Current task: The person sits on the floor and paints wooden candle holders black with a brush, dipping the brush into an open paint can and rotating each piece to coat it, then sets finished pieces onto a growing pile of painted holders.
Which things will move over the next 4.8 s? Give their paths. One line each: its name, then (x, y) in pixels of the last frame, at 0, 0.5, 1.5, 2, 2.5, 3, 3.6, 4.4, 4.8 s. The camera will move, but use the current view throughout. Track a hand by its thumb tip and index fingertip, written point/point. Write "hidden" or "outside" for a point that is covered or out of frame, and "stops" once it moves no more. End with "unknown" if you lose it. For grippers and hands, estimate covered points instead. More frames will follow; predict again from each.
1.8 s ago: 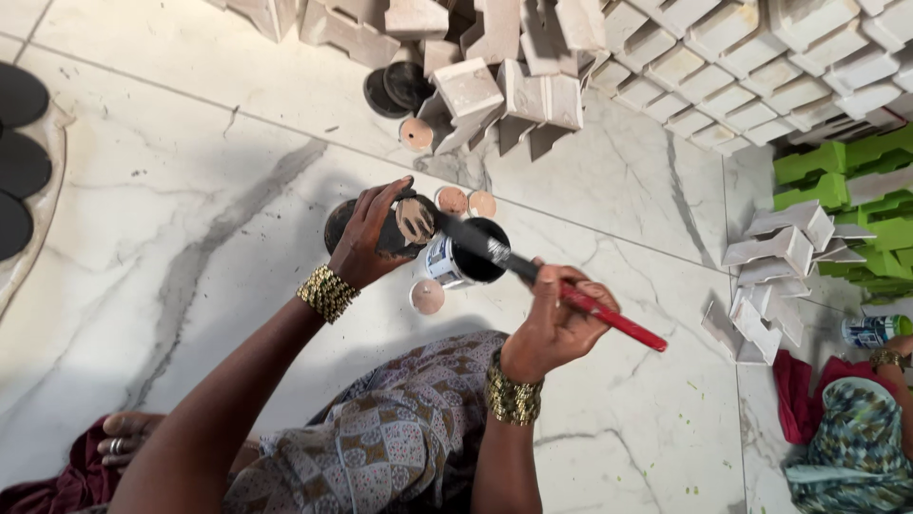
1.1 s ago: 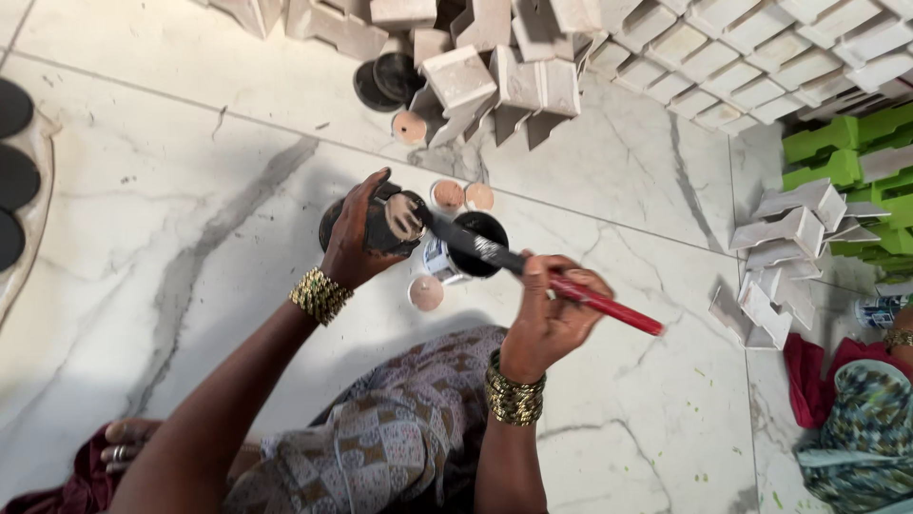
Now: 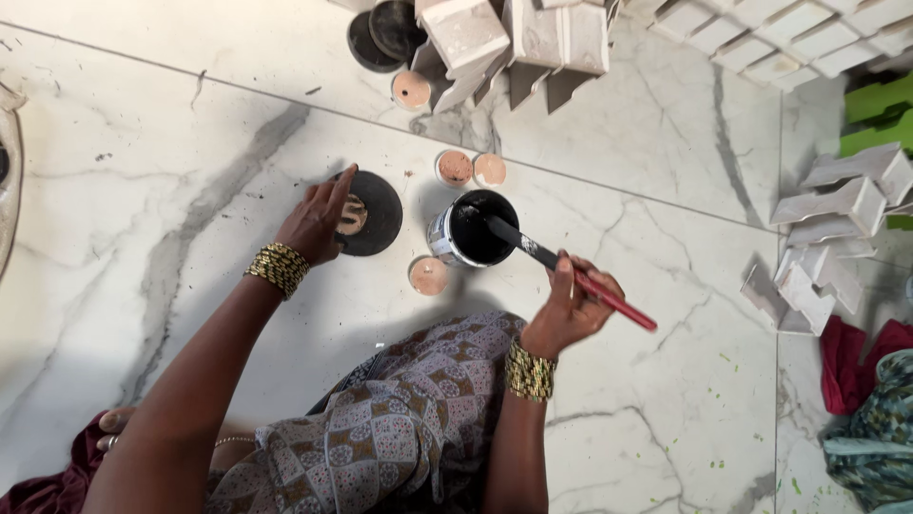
red-handled paintbrush: (566, 270) (563, 279) (535, 291) (530, 294) (531, 298) (521, 272) (515, 267) (543, 328) (543, 317)
small round wooden candle holder: (347, 217) (351, 214) (383, 212) (380, 202) (373, 195) (351, 209) (349, 217) (379, 222) (371, 210)
left hand: (330, 240)/(353, 165) (356, 244)/(332, 150) (399, 241)/(331, 138) (402, 231)/(313, 129) (397, 229)/(303, 125) (369, 239)/(317, 147) (337, 235)/(367, 151) (393, 262)/(328, 147) (391, 249)/(299, 132)
right hand: (567, 262)/(595, 272) (588, 280)/(599, 289) (539, 289)/(581, 302) (526, 287)/(569, 298) (536, 289)/(578, 298) (526, 270)/(559, 278) (528, 269)/(556, 271) (547, 318)/(596, 328) (545, 308)/(590, 319)

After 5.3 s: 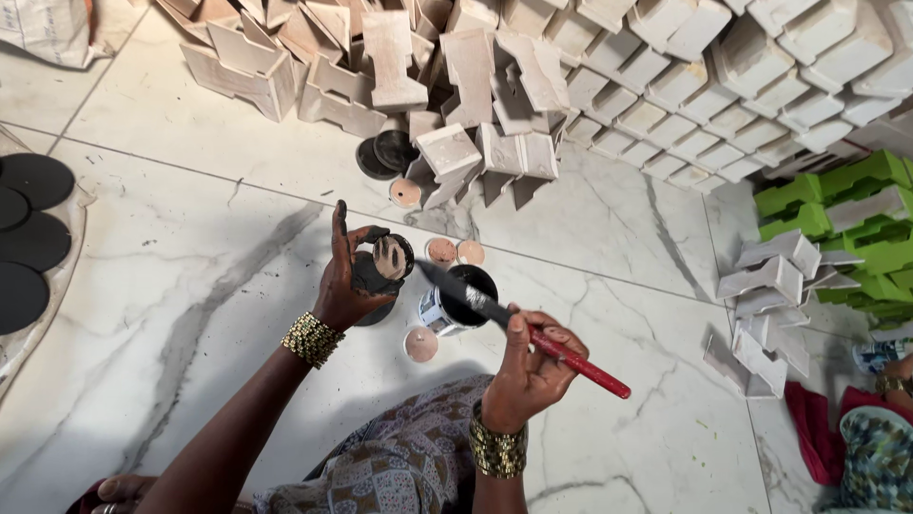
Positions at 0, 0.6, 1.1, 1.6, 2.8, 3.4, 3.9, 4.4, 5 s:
red-handled paintbrush: (519, 327) (523, 325) (523, 329) (519, 322) (534, 321) (528, 321) (503, 339) (484, 336) (460, 304)
small round wooden candle holder: (385, 261) (395, 272) (390, 269) (389, 260) (390, 263) (394, 265) (390, 254) (385, 247) (344, 279)
left hand: (400, 292)/(338, 206) (404, 302)/(358, 218) (402, 297)/(360, 216) (402, 287)/(330, 210) (386, 288)/(337, 213) (371, 266)/(385, 234) (376, 255)/(376, 247) (369, 249)/(375, 246) (359, 297)/(319, 228)
right hand: (515, 317)/(547, 325) (517, 315)/(550, 321) (517, 317)/(549, 322) (512, 315)/(542, 322) (528, 317)/(558, 323) (524, 323)/(552, 329) (497, 344)/(525, 354) (476, 337)/(500, 347) (457, 305)/(477, 310)

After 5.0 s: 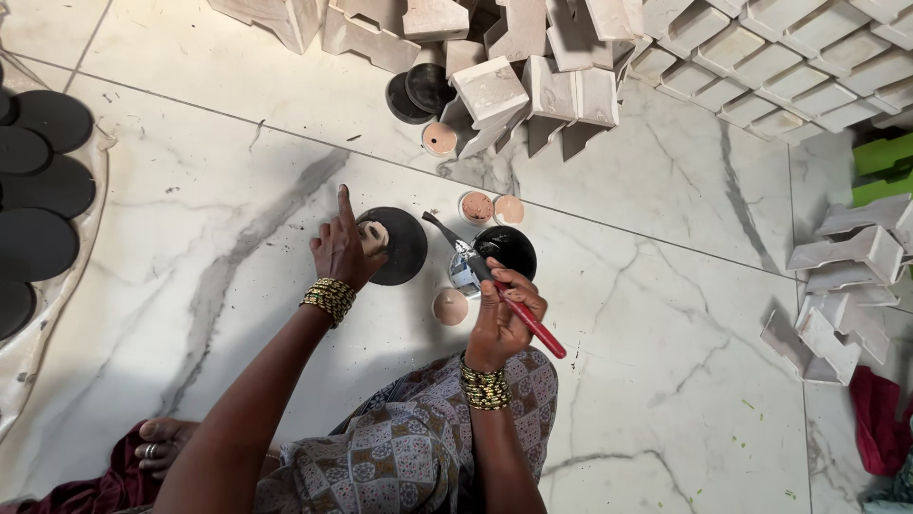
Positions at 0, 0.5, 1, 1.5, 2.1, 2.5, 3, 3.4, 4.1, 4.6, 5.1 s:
red-handled paintbrush: (492, 283) (422, 264) (422, 254) (450, 259) (418, 261) (435, 265) (440, 270) (433, 260) (465, 281) (508, 287) (580, 327)
small round wooden candle holder: (368, 240) (369, 240) (366, 241) (380, 245) (377, 245) (379, 244) (380, 243) (379, 243) (380, 245) (378, 227) (386, 223)
left hand: (384, 259)/(340, 183) (374, 256)/(324, 177) (375, 257)/(319, 181) (381, 274)/(345, 191) (382, 267)/(326, 191) (388, 267)/(342, 187) (387, 267)/(341, 185) (393, 262)/(332, 186) (385, 272)/(347, 183) (383, 244)/(341, 180) (392, 244)/(342, 171)
right hand: (488, 283)/(511, 291) (416, 268)/(434, 266) (418, 263)/(431, 259) (440, 260)/(457, 259) (415, 268)/(429, 262) (436, 270)/(451, 267) (434, 268)/(446, 265) (428, 264)/(439, 261) (455, 279)/(473, 280) (510, 289)/(532, 297) (577, 324)/(604, 329)

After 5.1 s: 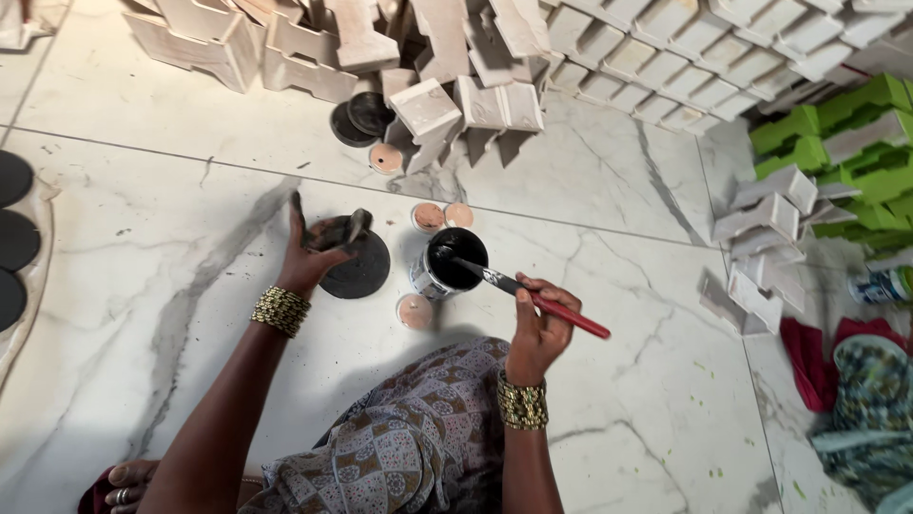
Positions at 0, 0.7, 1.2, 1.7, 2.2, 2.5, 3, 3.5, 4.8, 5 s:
red-handled paintbrush: (525, 294) (486, 285) (489, 282) (521, 293) (492, 281) (484, 291) (483, 286) (484, 282) (466, 282) (448, 266)
small round wooden candle holder: (342, 231) (324, 265) (327, 257) (356, 247) (372, 239) (370, 237) (375, 235) (377, 239) (355, 245) (344, 257)
left hand: (350, 249)/(295, 188) (342, 287)/(301, 206) (345, 279)/(287, 202) (368, 273)/(307, 193) (381, 267)/(330, 199) (378, 267)/(333, 200) (384, 261)/(324, 197) (387, 264)/(330, 195) (372, 269)/(307, 191) (356, 279)/(307, 196)
right hand: (523, 292)/(545, 292) (480, 283)/(497, 285) (482, 280)/(499, 282) (537, 295)/(545, 301) (497, 285)/(521, 287) (482, 292)/(507, 294) (480, 283)/(506, 284) (476, 278)/(505, 281) (455, 276)/(478, 274) (441, 264)/(464, 265)

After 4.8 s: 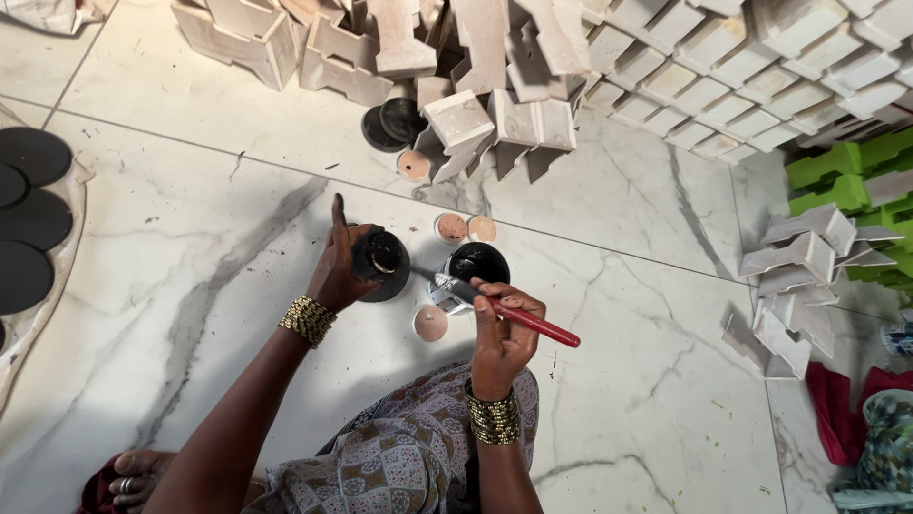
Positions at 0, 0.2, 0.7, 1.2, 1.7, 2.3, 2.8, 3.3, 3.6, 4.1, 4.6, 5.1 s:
red-handled paintbrush: (492, 306) (473, 286) (433, 269) (458, 278) (475, 283) (473, 285) (467, 314) (481, 320) (496, 321) (525, 320) (524, 303) (542, 309)
small round wooden candle holder: (379, 254) (366, 266) (355, 266) (361, 267) (369, 269) (381, 270) (373, 251) (373, 244) (377, 242) (369, 245) (356, 264) (360, 262)
left hand: (393, 280)/(337, 197) (376, 287)/(335, 201) (364, 294)/(320, 209) (347, 278)/(380, 210) (360, 291)/(373, 209) (379, 293)/(386, 207) (374, 284)/(354, 193) (376, 280)/(345, 188) (377, 276)/(314, 180) (369, 276)/(320, 189) (358, 289)/(331, 213) (353, 250)/(315, 199)
right hand: (481, 298)/(505, 299) (467, 284)/(490, 286) (427, 270)/(448, 267) (451, 278)/(473, 280) (464, 280)/(487, 283) (469, 284)/(492, 287) (456, 309)/(478, 310) (474, 315)/(500, 317) (495, 313)/(523, 317) (529, 322)/(555, 328) (516, 299)/(537, 304) (544, 308)/(560, 314)

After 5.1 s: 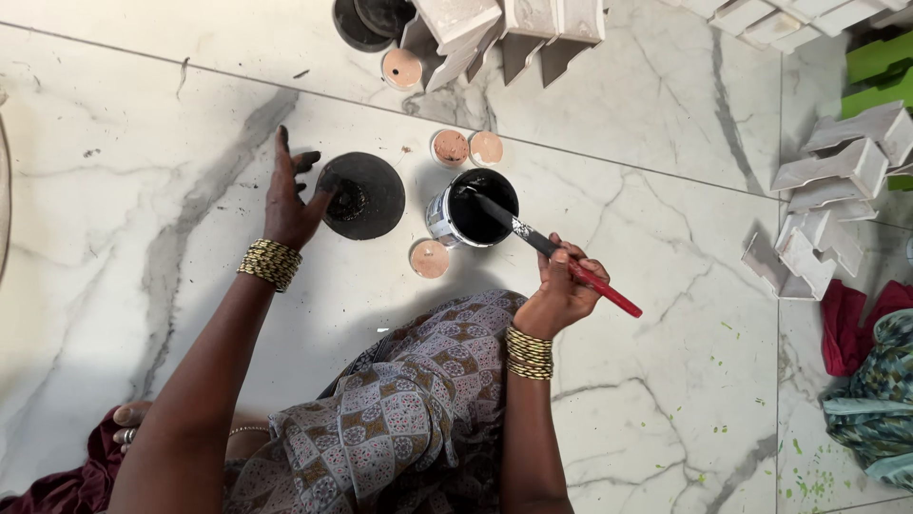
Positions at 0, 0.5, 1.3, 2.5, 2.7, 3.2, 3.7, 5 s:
red-handled paintbrush: (556, 256) (469, 229) (427, 233) (399, 229) (435, 234) (396, 212) (415, 208) (435, 205)
left hand: (333, 186)/(278, 125) (299, 161)/(280, 139) (301, 166)/(280, 165) (303, 167)/(291, 164) (303, 168)/(288, 161) (307, 169)/(290, 160) (310, 169)/(291, 160) (309, 182)/(284, 151)
right hand: (559, 255)/(577, 261) (481, 233)/(504, 233) (414, 227)/(434, 222) (393, 234)/(409, 225) (420, 235)/(434, 232) (398, 211)/(414, 209) (408, 211)/(425, 210) (423, 208)/(442, 205)

